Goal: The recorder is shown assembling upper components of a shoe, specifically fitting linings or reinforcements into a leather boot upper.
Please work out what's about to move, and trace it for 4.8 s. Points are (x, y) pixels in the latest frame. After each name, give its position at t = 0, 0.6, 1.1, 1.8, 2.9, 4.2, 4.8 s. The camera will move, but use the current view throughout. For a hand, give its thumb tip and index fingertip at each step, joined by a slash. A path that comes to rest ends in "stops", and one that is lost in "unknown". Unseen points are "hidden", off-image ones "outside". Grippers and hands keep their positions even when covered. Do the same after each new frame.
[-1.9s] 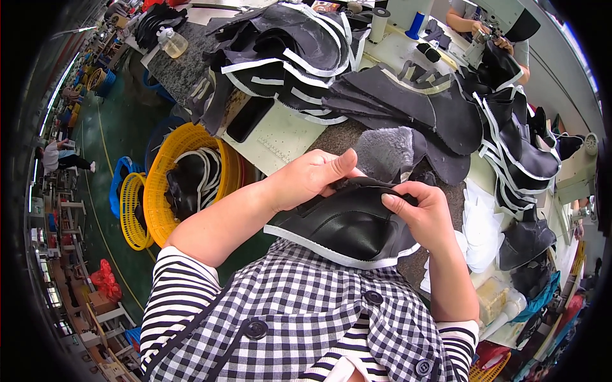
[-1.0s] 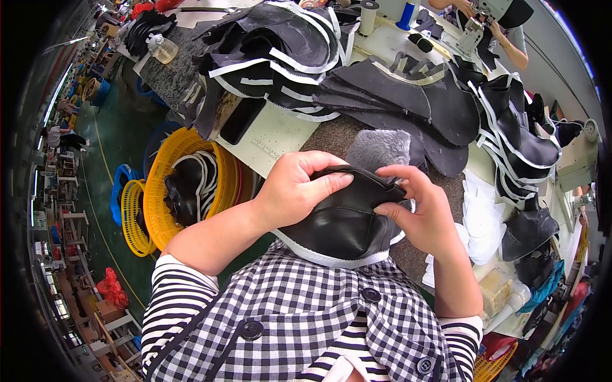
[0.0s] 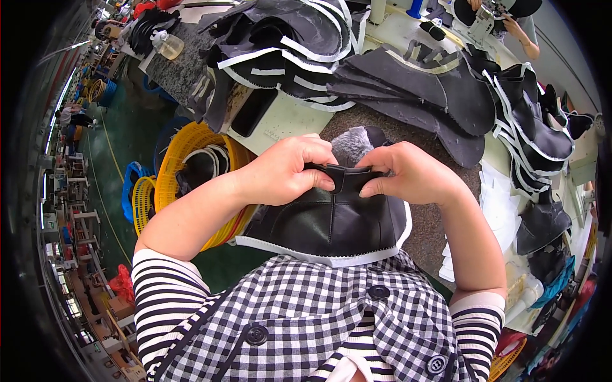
black leather boot upper with fur lining: (337, 212) (347, 233) (348, 207) (364, 213) (371, 212) (371, 211) (362, 205)
left hand: (328, 191)/(334, 180) (305, 247)/(308, 226) (346, 182)/(357, 137) (348, 190)/(348, 177) (356, 182)/(356, 171) (366, 171)/(366, 155) (357, 163)/(360, 159)
right hand: (365, 199)/(362, 175) (380, 241)/(386, 227) (361, 176)/(360, 150) (383, 193)/(379, 160) (387, 180)/(384, 157) (383, 162)/(390, 145) (391, 151)/(401, 146)

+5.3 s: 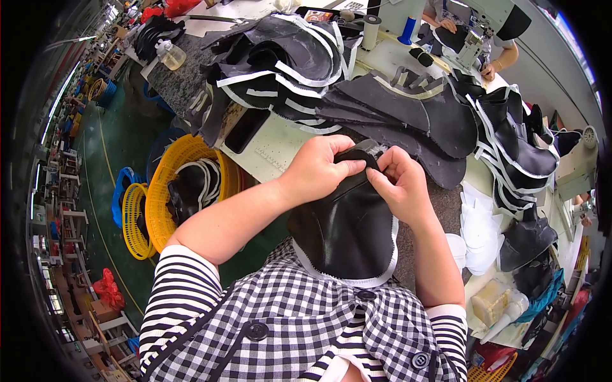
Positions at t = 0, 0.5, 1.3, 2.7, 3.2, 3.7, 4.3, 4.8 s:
black leather boot upper with fur lining: (346, 218) (344, 222) (330, 220) (345, 216) (344, 204) stops
left hand: (362, 165)/(359, 161) (359, 184)/(355, 181) (297, 206)/(304, 197) (360, 184)/(347, 180) (315, 196)/(316, 184) (342, 174)/(357, 148) (344, 173)/(340, 166) (354, 170)/(354, 160)
right hand: (369, 173)/(382, 174) (367, 169)/(376, 157) (354, 184)/(353, 178) (364, 163)/(364, 163) (389, 172)/(391, 168) (363, 190)/(369, 173) (368, 176)/(374, 172) (372, 170)/(381, 166)

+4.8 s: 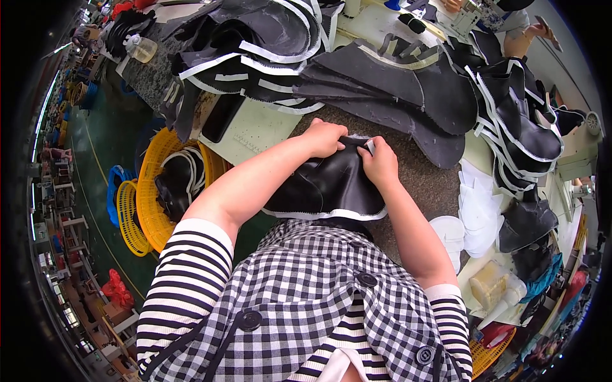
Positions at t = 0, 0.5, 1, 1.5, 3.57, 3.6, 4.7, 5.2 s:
black leather boot upper with fur lining: (330, 183) (336, 189) (339, 188) (337, 184) (326, 196) (325, 198) (338, 194) (346, 195)
left hand: (342, 150)/(342, 139) (356, 155)/(353, 146) (357, 155)/(350, 137) (283, 155)/(284, 148) (306, 180)/(303, 163) (305, 177)/(303, 162) (294, 179)/(288, 168) (312, 189)/(300, 143)
right hand: (361, 149)/(371, 144) (367, 153)/(373, 133) (369, 160)/(373, 151) (390, 167)/(392, 159) (312, 166)/(311, 153) (310, 167)/(311, 154) (317, 188)/(323, 160) (393, 185)/(400, 171)

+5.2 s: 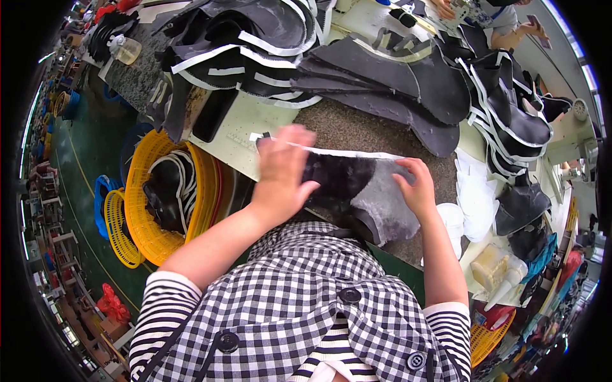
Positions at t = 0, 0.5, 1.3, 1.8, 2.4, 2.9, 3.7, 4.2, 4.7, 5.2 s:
black leather boot upper with fur lining: (349, 188) (354, 192) (358, 194) (364, 195) (349, 194) (361, 197) (335, 181) (327, 181) (332, 178) (342, 191)
left hand: (315, 185)/(303, 137) (341, 191)/(352, 157) (370, 189)/(384, 174) (383, 174)/(393, 162) (383, 195)/(399, 202) (424, 198)/(425, 183) (368, 146)/(377, 144) (322, 151)/(334, 130) (337, 203)/(349, 180) (315, 188)/(326, 174)
right hand: (394, 175)/(399, 162) (378, 190)/(382, 178) (407, 205)/(417, 202) (403, 217)/(413, 205) (400, 214)/(404, 205) (400, 213)/(412, 204) (380, 193)/(389, 176) (384, 208)/(393, 187) (364, 199)/(366, 185) (373, 163)/(369, 144)

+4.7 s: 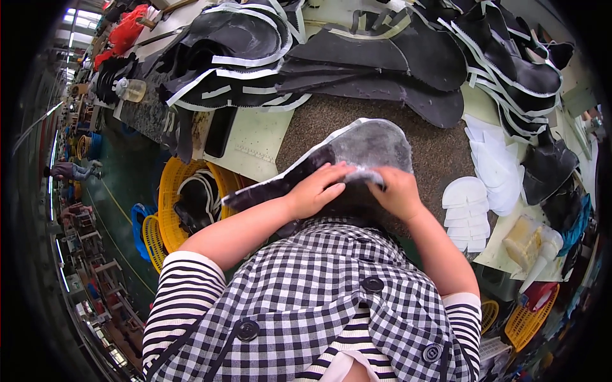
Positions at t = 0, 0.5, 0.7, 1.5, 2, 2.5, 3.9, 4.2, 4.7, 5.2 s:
black leather boot upper with fur lining: (335, 170) (348, 182) (353, 169) (361, 160) (356, 174) (353, 173) (330, 156) (330, 162) (335, 163) (342, 162)
left hand: (343, 194)/(353, 170) (318, 183)/(330, 168) (329, 171)/(332, 154) (343, 163)/(340, 154) (340, 173)/(345, 160) (347, 170)/(341, 160) (349, 185)/(352, 159) (329, 200)/(338, 186) (331, 183)/(339, 189) (334, 158)/(342, 156)
right hand: (371, 186)/(370, 172) (374, 148)/(367, 130) (369, 127)/(364, 105) (354, 172)/(370, 139) (382, 147)/(381, 128) (369, 146)/(374, 131) (371, 129)/(373, 121) (370, 130)/(373, 119) (374, 132)/(379, 123) (383, 212)/(381, 207)

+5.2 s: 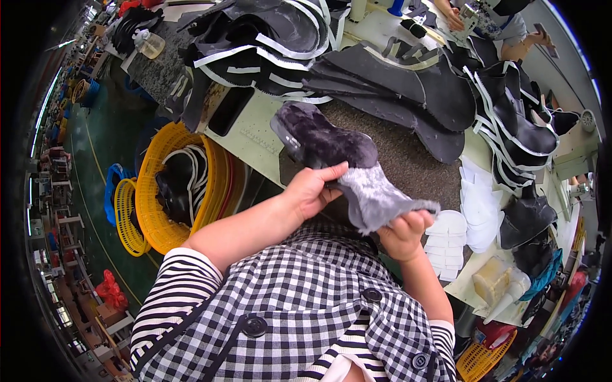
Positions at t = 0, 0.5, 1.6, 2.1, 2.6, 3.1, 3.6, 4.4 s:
black leather boot upper with fur lining: (349, 167) (345, 186) (329, 186) (328, 188) (337, 196) stops
left hand: (342, 162)/(348, 163) (342, 193)/(344, 185) (332, 195)/(334, 200) (325, 210)/(311, 215) (356, 206)/(352, 189) (359, 202)/(369, 183) (360, 204)/(368, 191) (362, 199)/(375, 194)
right hand: (377, 222)/(378, 217) (366, 179)/(376, 163) (342, 181)/(348, 173) (340, 181)/(345, 165) (376, 217)/(400, 201) (372, 201)/(386, 189) (376, 211)/(379, 206) (375, 225)/(376, 220)

